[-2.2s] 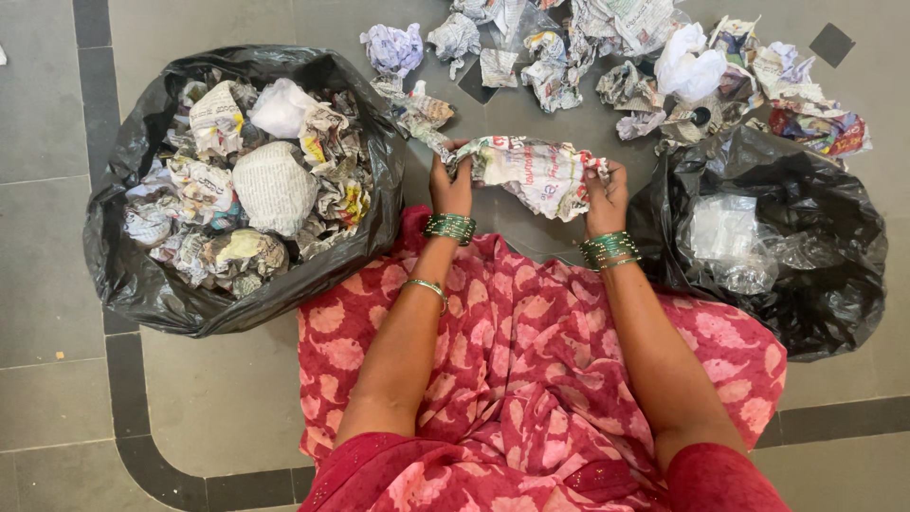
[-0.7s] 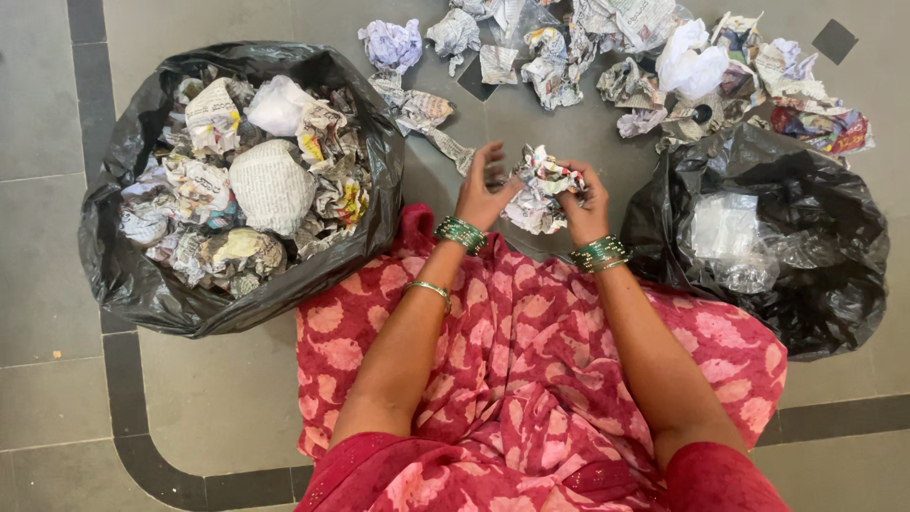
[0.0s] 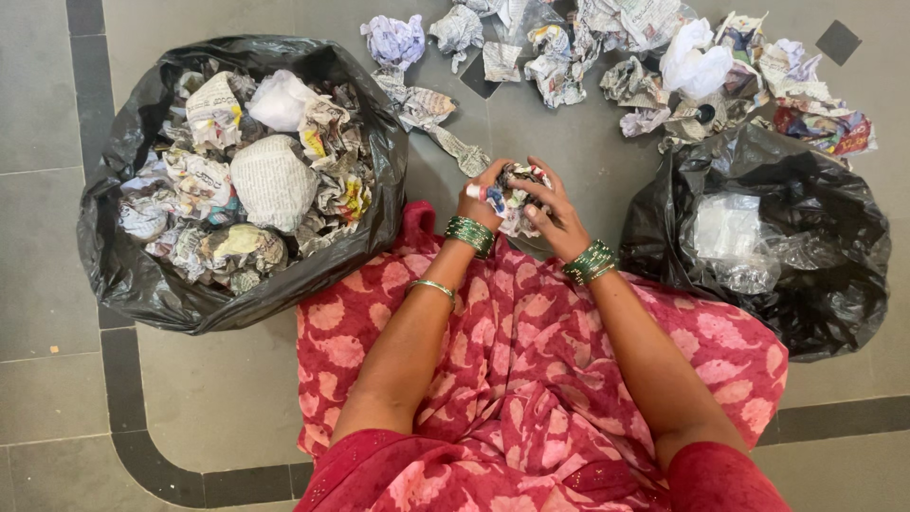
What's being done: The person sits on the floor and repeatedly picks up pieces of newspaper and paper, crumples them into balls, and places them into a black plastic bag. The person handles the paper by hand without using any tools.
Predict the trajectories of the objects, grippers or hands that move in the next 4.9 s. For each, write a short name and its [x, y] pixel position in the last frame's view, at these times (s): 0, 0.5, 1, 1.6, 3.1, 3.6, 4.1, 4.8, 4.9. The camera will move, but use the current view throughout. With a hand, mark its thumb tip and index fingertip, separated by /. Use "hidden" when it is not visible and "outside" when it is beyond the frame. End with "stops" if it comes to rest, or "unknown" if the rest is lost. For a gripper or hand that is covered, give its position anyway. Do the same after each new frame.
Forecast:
newspaper piece with red print: [516, 196] [543, 194] [535, 189] [517, 188] [451, 193] hidden hidden [349, 197] [349, 197]
left hand: [515, 184]/[512, 161] [545, 208]/[528, 160] [526, 186]/[519, 157] [526, 198]/[507, 163] [410, 172]/[435, 127] [396, 264]/[365, 218] [378, 283]/[383, 263] [541, 181]/[535, 140] [533, 164]/[522, 123]
right hand: [525, 209]/[514, 182] [539, 191]/[557, 176] [539, 194]/[559, 160] [518, 223]/[523, 167] [449, 194]/[441, 180] [385, 105]/[415, 150] [350, 220]/[301, 161] [485, 108]/[474, 82] [537, 113]/[530, 86]

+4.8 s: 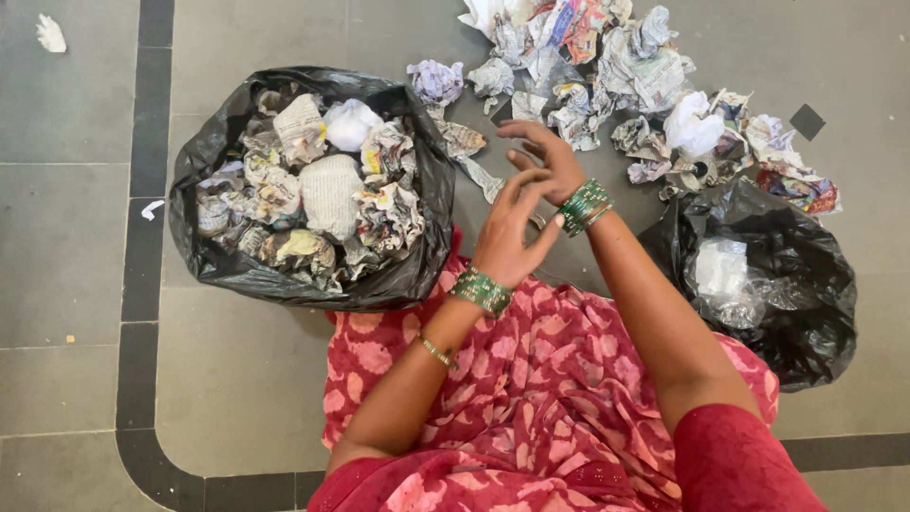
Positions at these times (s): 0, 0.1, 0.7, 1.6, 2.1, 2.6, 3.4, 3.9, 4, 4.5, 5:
small clear plastic bag: [550, 71] [550, 71] [550, 71] [550, 82] [564, 159] [554, 223] [569, 243] [565, 244] [567, 240] [568, 237] [566, 249]
crumpled grey newspaper wad: [574, 115] [574, 115] [574, 115] [557, 148] [570, 164] stops
left hand: [557, 222]/[556, 186] [546, 207]/[539, 172] [530, 219]/[515, 184] [534, 218]/[523, 185] [532, 214]/[523, 197] [526, 226]/[532, 215] [524, 223]/[539, 230] [539, 252]/[542, 240] [540, 245]/[543, 231] [542, 247]/[545, 243] [540, 239]/[545, 241]
right hand: [507, 155]/[500, 132] [547, 166]/[543, 142] [623, 142]/[622, 109] [548, 120]/[548, 116] [561, 203]/[551, 190] [558, 256]/[569, 226] [567, 238]/[562, 224] [561, 242]/[555, 227] [558, 243]/[554, 225] [550, 245]/[550, 219] [554, 246]/[543, 234]

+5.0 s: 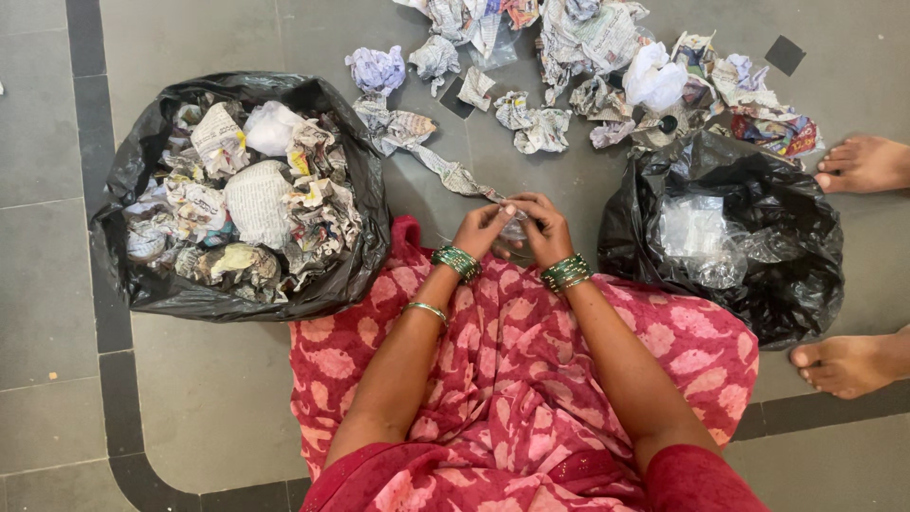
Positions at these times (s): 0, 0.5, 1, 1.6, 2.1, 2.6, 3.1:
small clear plastic bag: [513, 223] [509, 212] [514, 217] [514, 212] [514, 219] [509, 220] [543, 213]
left hand: [509, 209]/[517, 210] [505, 209]/[508, 197] [503, 208]/[507, 209] [506, 215]/[509, 203] [507, 205]/[506, 214] [506, 202]/[505, 222] [527, 201]/[522, 212]
right hand: [522, 215]/[508, 204] [514, 217]/[513, 190] [523, 214]/[515, 208] [520, 208]/[517, 218] [515, 213]/[510, 224] [513, 210]/[518, 229] [534, 216]/[537, 205]

